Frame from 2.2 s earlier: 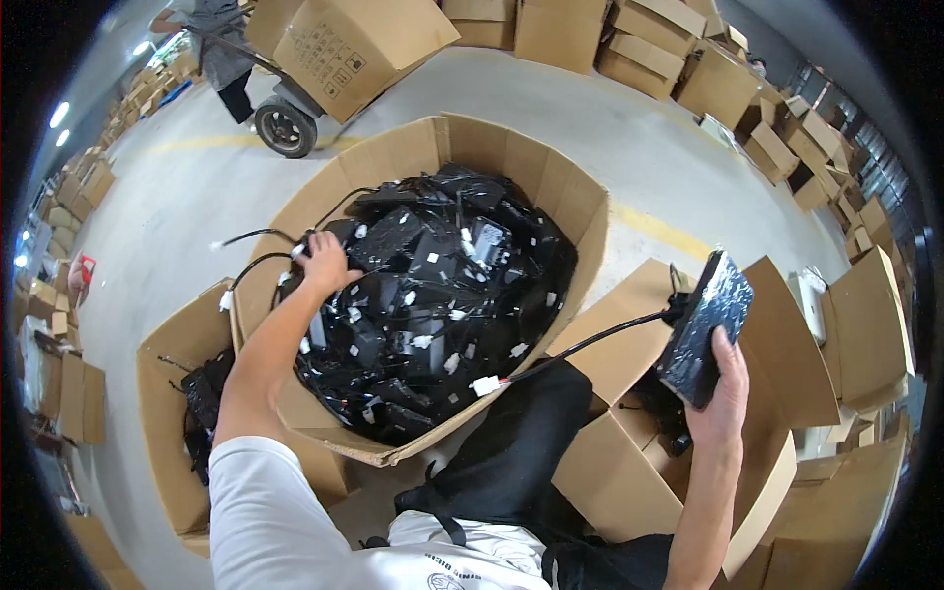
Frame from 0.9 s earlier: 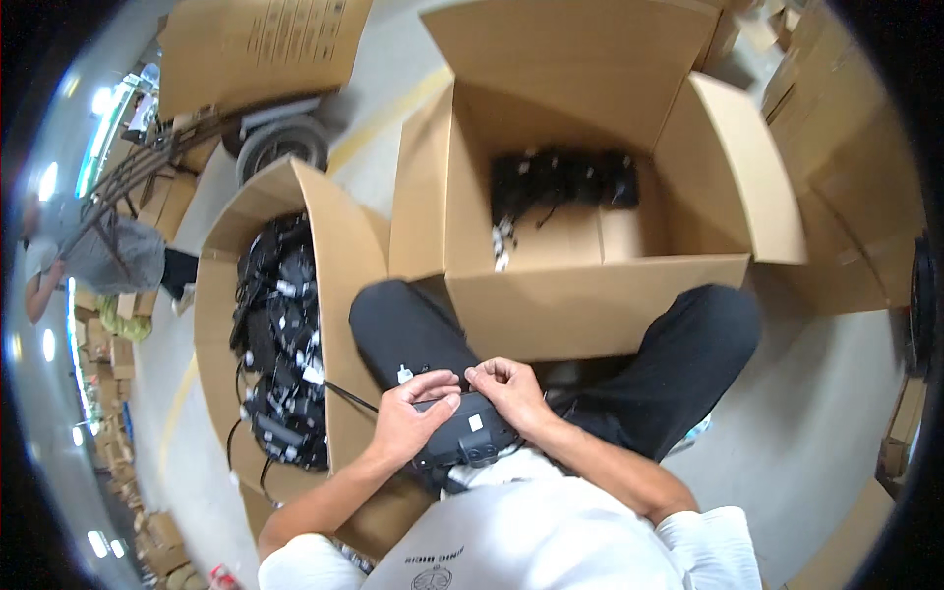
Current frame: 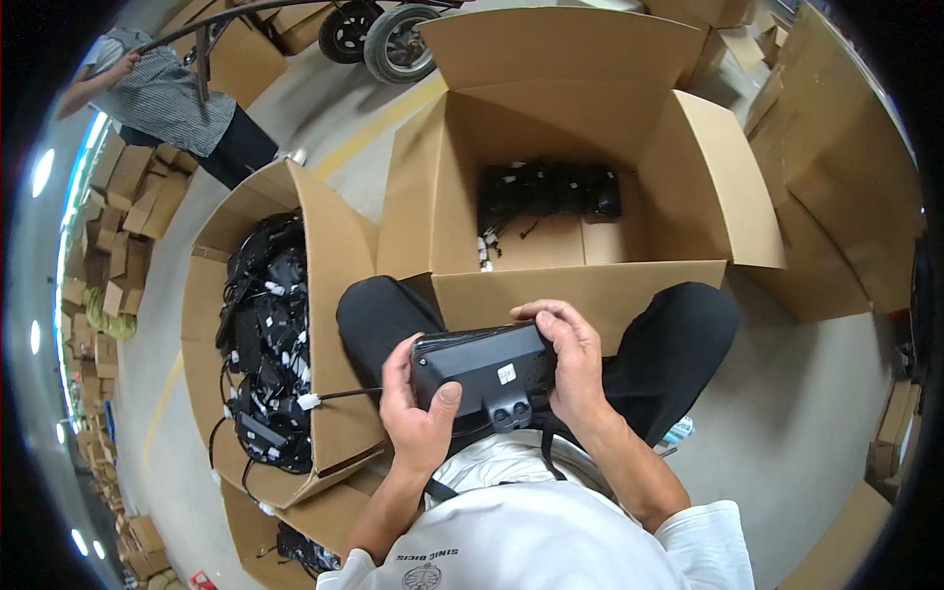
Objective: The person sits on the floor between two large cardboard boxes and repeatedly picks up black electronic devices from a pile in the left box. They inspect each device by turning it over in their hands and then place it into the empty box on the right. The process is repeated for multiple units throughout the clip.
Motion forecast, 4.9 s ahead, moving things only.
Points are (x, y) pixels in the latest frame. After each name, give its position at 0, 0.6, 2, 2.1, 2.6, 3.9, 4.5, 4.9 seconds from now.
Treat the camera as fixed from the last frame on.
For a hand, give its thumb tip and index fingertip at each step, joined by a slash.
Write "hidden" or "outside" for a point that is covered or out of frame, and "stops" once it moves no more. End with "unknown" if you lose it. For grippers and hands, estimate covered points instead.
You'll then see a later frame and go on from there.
black display unit with cable: (479, 339) (485, 324) (520, 306) (522, 309) (513, 298) (503, 265) (294, 327) (412, 247)
black display unit with cable: (484, 375) (488, 360) (530, 329) (533, 333) (519, 329) hidden hidden hidden
black display unit with cable: hidden hidden hidden hidden hidden (245, 397) (289, 373) (429, 303)
left hand: (474, 385)/(414, 335) (469, 378)/(434, 325) (517, 367)/(502, 303) (519, 370)/(505, 305) (503, 345)/(471, 296) (258, 401)/(248, 416) (232, 353)/(235, 333) (327, 344)/(335, 244)
right hand: (542, 319)/(523, 317) (516, 373)/(537, 317) (554, 344)/(573, 263) (558, 347)/(576, 266) (598, 291)/(567, 277) (552, 280)/(547, 257) (339, 383)/(321, 310) (451, 360)/(482, 268)

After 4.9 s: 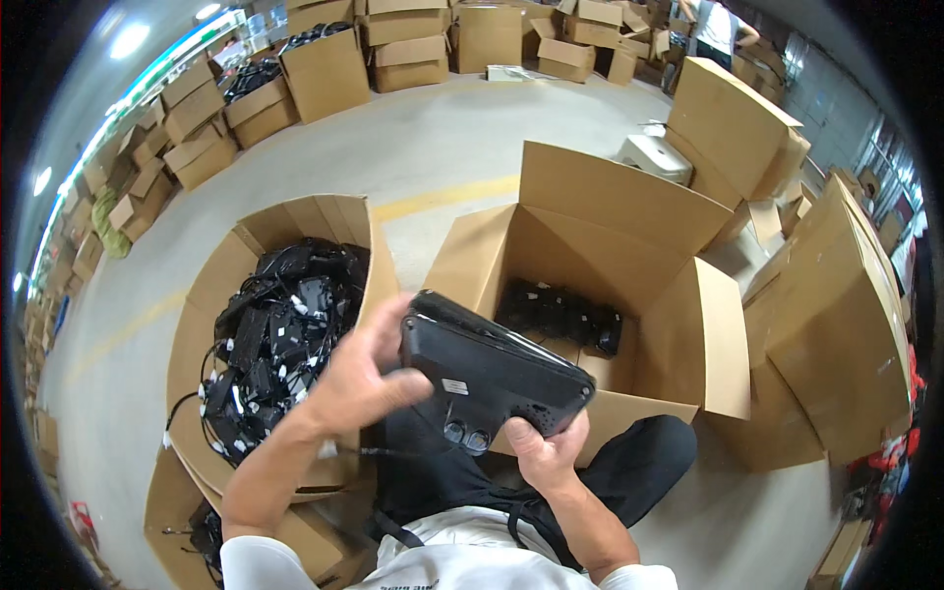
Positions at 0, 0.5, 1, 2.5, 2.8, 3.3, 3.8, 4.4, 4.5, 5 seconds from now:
black display unit with cable: (501, 336) (536, 347) (548, 336) hidden hidden hidden hidden hidden hidden hidden
black display unit with cable: (491, 379) (521, 380) (526, 366) (622, 337) (628, 329) (602, 321) hidden hidden hidden hidden
black display unit with cable: hidden hidden hidden hidden hidden hidden (300, 285) (526, 256) (538, 284) (491, 222)
left hand: (432, 382)/(434, 308) (515, 395)/(491, 329) (499, 342)/(471, 292) (600, 346)/(610, 321) (602, 325)/(608, 299) (313, 346)/(270, 320) (278, 324)/(292, 304) (390, 327)/(378, 324) (384, 329)/(371, 321) (361, 268)/(363, 254)
right hand: (499, 424)/(533, 367) (566, 394)/(553, 373) (568, 378)/(572, 353) (633, 347)/(618, 357) (625, 346)/(621, 357) (614, 334)/(618, 343) (391, 304)/(380, 248) (548, 251)/(554, 245) (561, 281)/(566, 276) (508, 251)/(518, 214)

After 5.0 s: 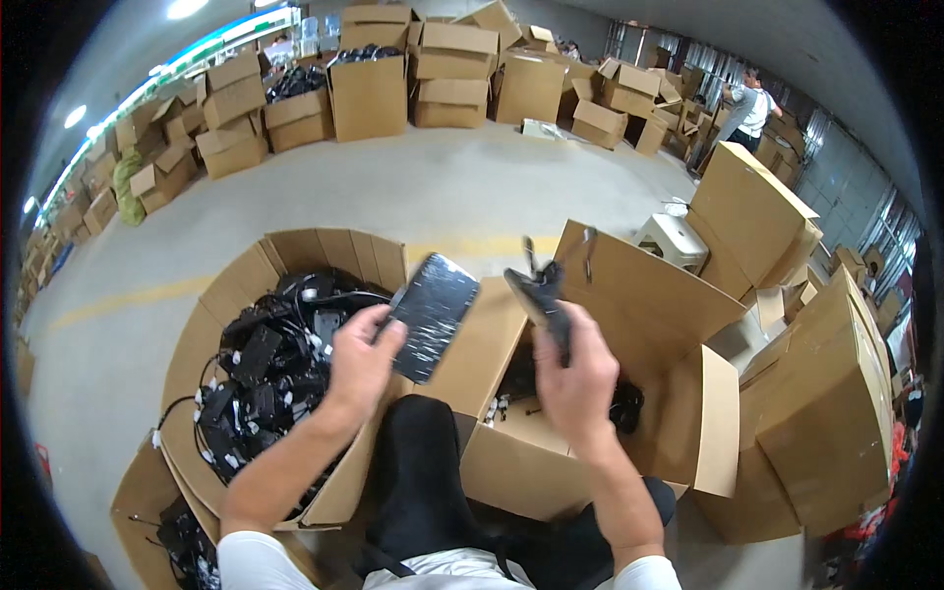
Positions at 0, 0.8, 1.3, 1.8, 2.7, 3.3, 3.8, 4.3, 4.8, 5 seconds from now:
black display unit with cable: (538, 307) (541, 447) (600, 384) (591, 387) hidden hidden hidden hidden hidden hidden
black display unit with cable: (429, 316) (556, 415) (594, 406) (581, 411) (549, 411) (538, 407) (535, 414) stops
left hand: (399, 326)/(400, 312) (505, 347)/(534, 392) (600, 417)/(585, 345) (586, 395)/(562, 360) (548, 391)/(528, 382) (529, 397)/(517, 384) (525, 399)/(515, 389) stops
right hand: (550, 336)/(566, 304) (584, 444)/(627, 391) (641, 395)/(612, 396) (630, 402)/(609, 400) (572, 405)/(580, 405) (559, 401)/(569, 400) (560, 403)/(564, 407) stops

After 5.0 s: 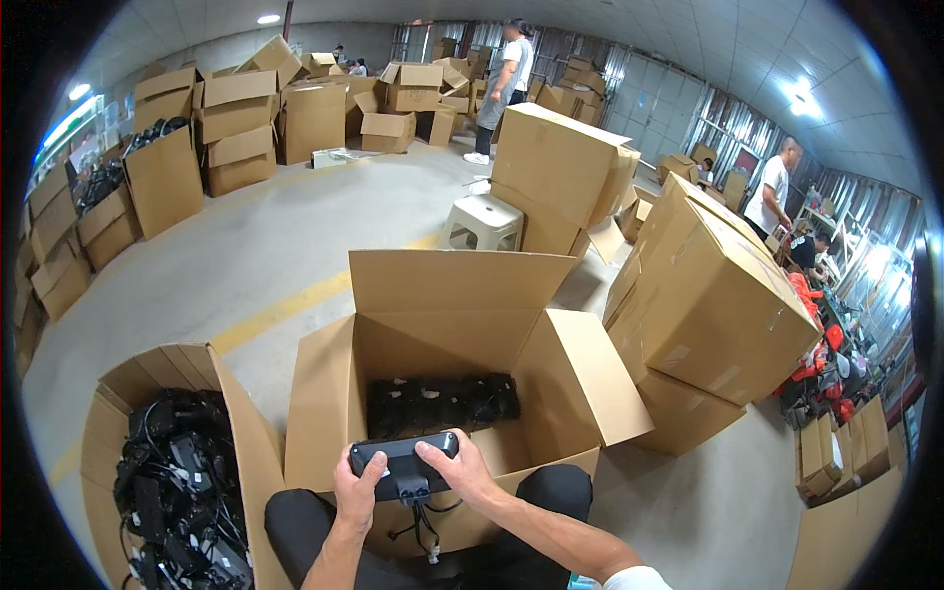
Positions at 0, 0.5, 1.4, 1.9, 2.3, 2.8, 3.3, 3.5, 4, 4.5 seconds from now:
black display unit with cable: (404, 463) (403, 463) (406, 465) (403, 460) (414, 483) (400, 446) (376, 422) (409, 399) (476, 422) (512, 425)
left hand: (383, 455)/(376, 447) (384, 453)/(377, 448) (385, 456)/(376, 445) (388, 459)/(373, 446) (426, 520)/(408, 469) (420, 467)/(399, 432) (375, 418)/(371, 402) (397, 394)/(398, 383) (477, 431)/(475, 426) (514, 441)/(511, 441)
right hand: (420, 446)/(434, 443) (421, 444)/(434, 444) (427, 440)/(433, 442) (422, 439)/(434, 438) (409, 499)/(414, 449) (437, 506)/(425, 438) (472, 468)/(459, 438) (520, 394)/(509, 381) (531, 395)/(531, 396) (518, 383)/(512, 377)

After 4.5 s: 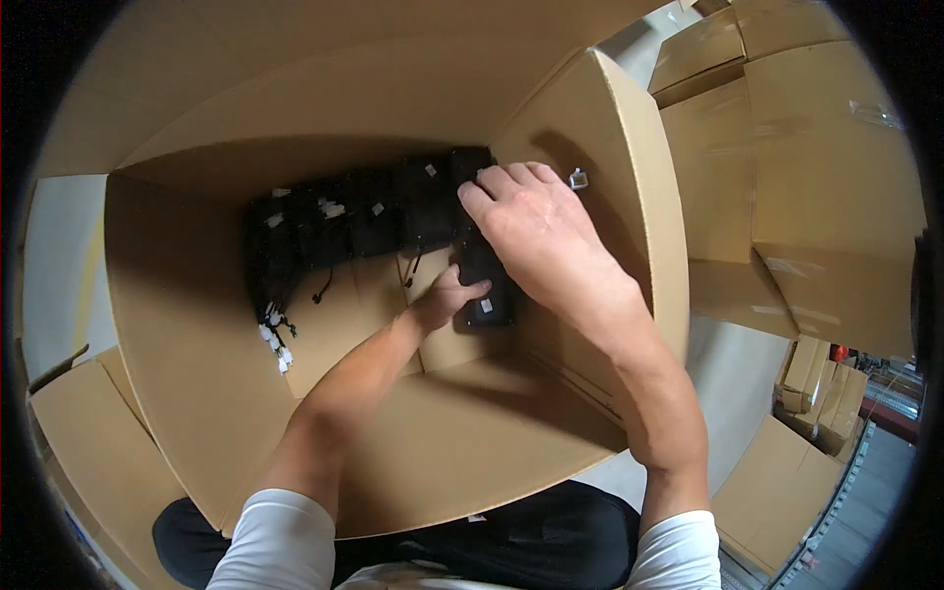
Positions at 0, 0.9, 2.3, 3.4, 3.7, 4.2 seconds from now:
left hand: (490, 281)/(487, 271) (93, 484)/(98, 481) unknown
right hand: (502, 225)/(488, 210) (533, 299)/(530, 265) unknown

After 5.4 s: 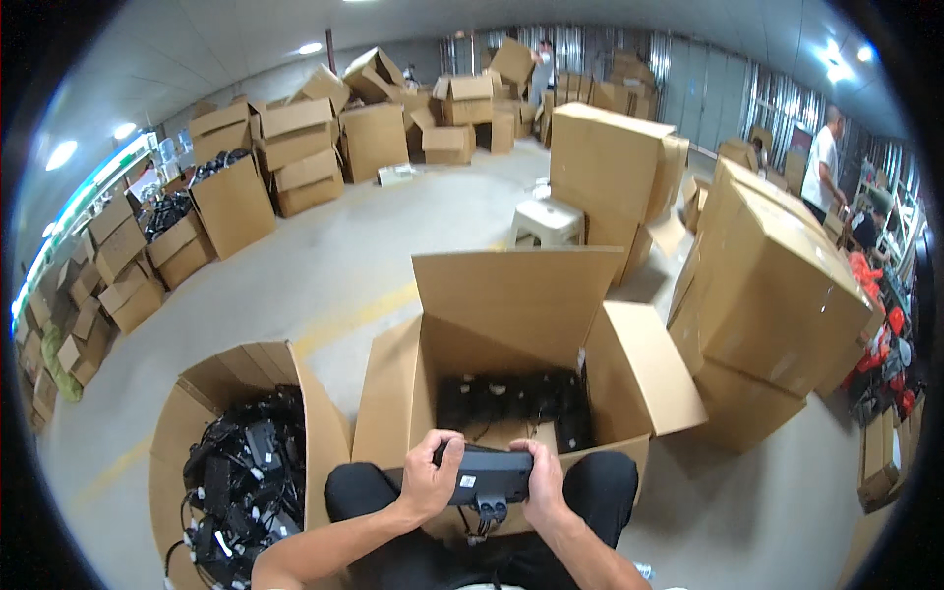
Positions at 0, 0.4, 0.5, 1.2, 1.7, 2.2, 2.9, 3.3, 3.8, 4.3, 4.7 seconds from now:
black display unit with cable: (484, 475) (465, 468) (446, 462) (431, 438) (438, 438) (420, 432) (444, 452) (445, 455) (456, 462) (476, 482) (468, 474)
left hand: (466, 443)/(459, 435) (464, 451)/(447, 433) (442, 449)/(420, 425) (434, 428)/(413, 402) (435, 428)/(414, 408) (408, 416)/(393, 406) (426, 432)/(409, 418) (427, 433)/(419, 437) (441, 446)/(437, 450) (452, 454)/(461, 457) (451, 462)/(445, 453)
right hand: (534, 444)/(511, 444) (490, 375)/(492, 349) (434, 283)/(432, 237) (301, 174)/(298, 157) (332, 191)/(326, 188) (446, 369)/(433, 399) (474, 422)/(461, 425) (474, 420)/(467, 420) (478, 449)/(490, 440) (494, 477)/(519, 456) (484, 471)/(502, 454)

